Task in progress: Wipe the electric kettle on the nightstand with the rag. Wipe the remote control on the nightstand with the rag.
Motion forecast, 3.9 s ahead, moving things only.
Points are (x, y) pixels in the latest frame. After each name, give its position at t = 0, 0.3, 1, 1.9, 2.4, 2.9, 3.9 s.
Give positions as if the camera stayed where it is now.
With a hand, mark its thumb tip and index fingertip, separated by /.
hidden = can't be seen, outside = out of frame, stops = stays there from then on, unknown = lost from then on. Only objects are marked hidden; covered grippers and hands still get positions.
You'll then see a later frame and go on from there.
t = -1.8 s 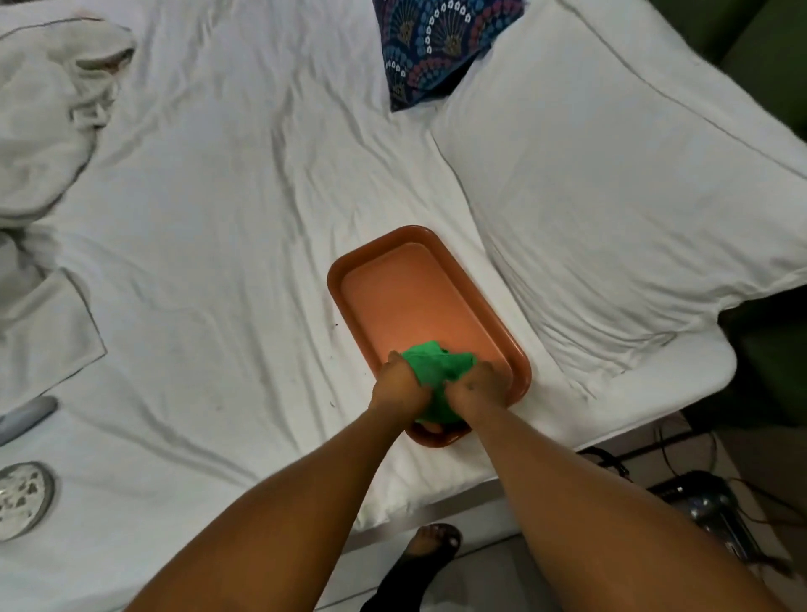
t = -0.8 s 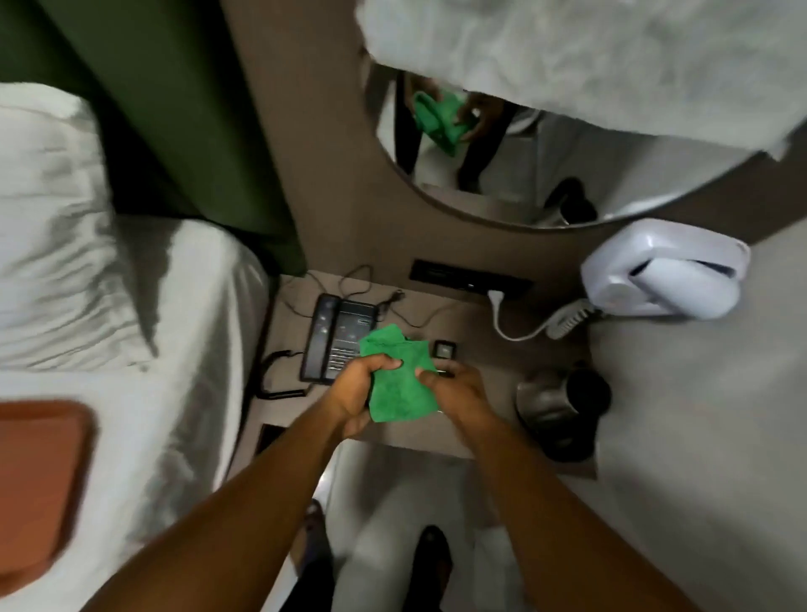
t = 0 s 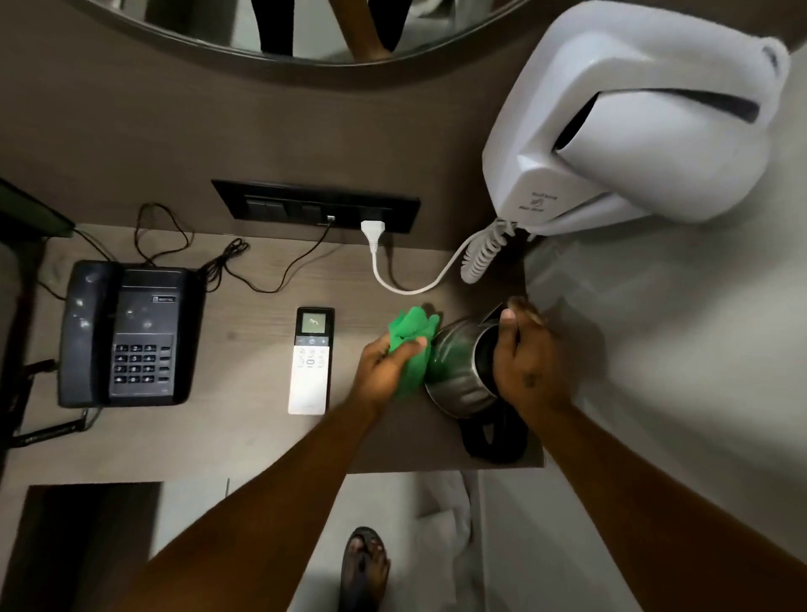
green rag: (412, 343) (444, 342) (449, 376) (459, 325) (414, 396) (328, 424) (298, 344)
left hand: (418, 342)/(422, 332) (435, 321)/(450, 322) (429, 363)/(439, 351) (452, 307)/(459, 314) (422, 399)/(414, 371) (304, 408)/(330, 388) (315, 411)/(295, 393)
right hand: (510, 313)/(512, 303) (508, 314)/(510, 302) (507, 315)/(508, 300) (507, 315)/(510, 300) (508, 314)/(518, 296) (314, 408)/(323, 391) (300, 375)/(291, 351)

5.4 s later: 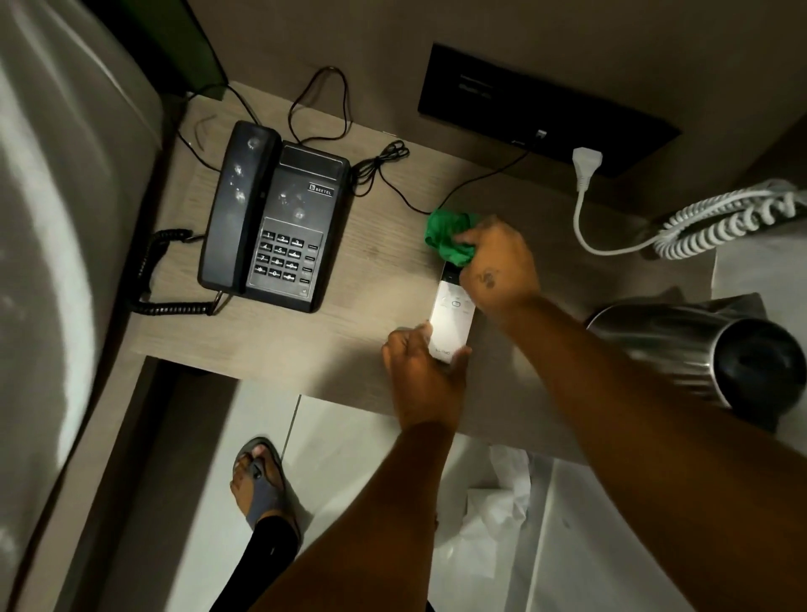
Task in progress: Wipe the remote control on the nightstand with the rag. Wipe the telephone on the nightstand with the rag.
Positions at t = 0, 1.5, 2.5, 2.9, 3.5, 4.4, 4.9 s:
green rag: (450, 235) (292, 212) (301, 151) (280, 169) (236, 148) (233, 188) (266, 118)
left hand: (468, 349)/(429, 331) (304, 277)/(205, 253) (313, 291)/(201, 253) (299, 286)/(199, 251) (306, 288)/(205, 257) (296, 280)/(205, 256) (316, 292)/(201, 250)
right hand: (471, 270)/(459, 234) (296, 262)/(282, 229) (315, 207)/(301, 174) (283, 220)/(270, 151) (258, 191)/(207, 130) (259, 233)/(217, 195) (289, 177)/(269, 120)

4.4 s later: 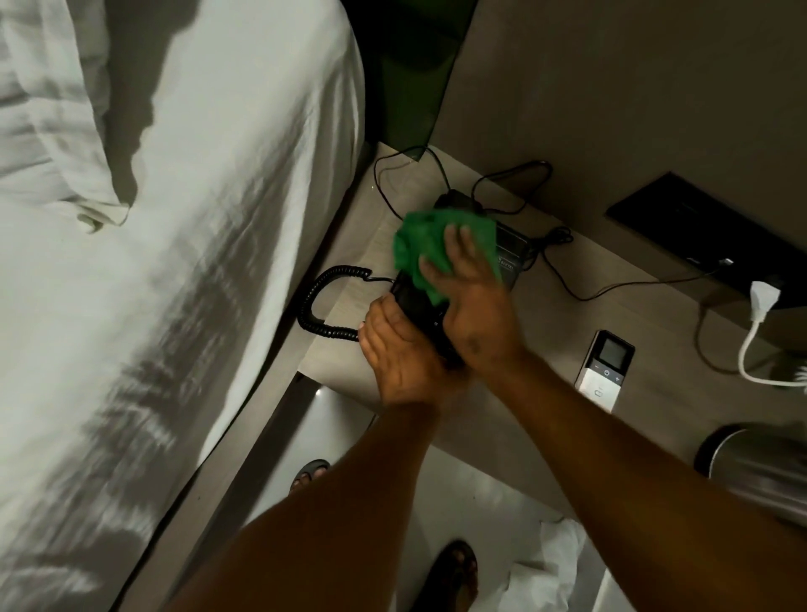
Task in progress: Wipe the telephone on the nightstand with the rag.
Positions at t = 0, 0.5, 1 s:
green rag: (441, 250) (482, 194) (503, 304)
left hand: (466, 340)/(384, 298) (484, 357)/(388, 294) (481, 365)/(388, 289)
right hand: (451, 293)/(425, 252) (486, 247)/(482, 196) (516, 318)/(512, 282)

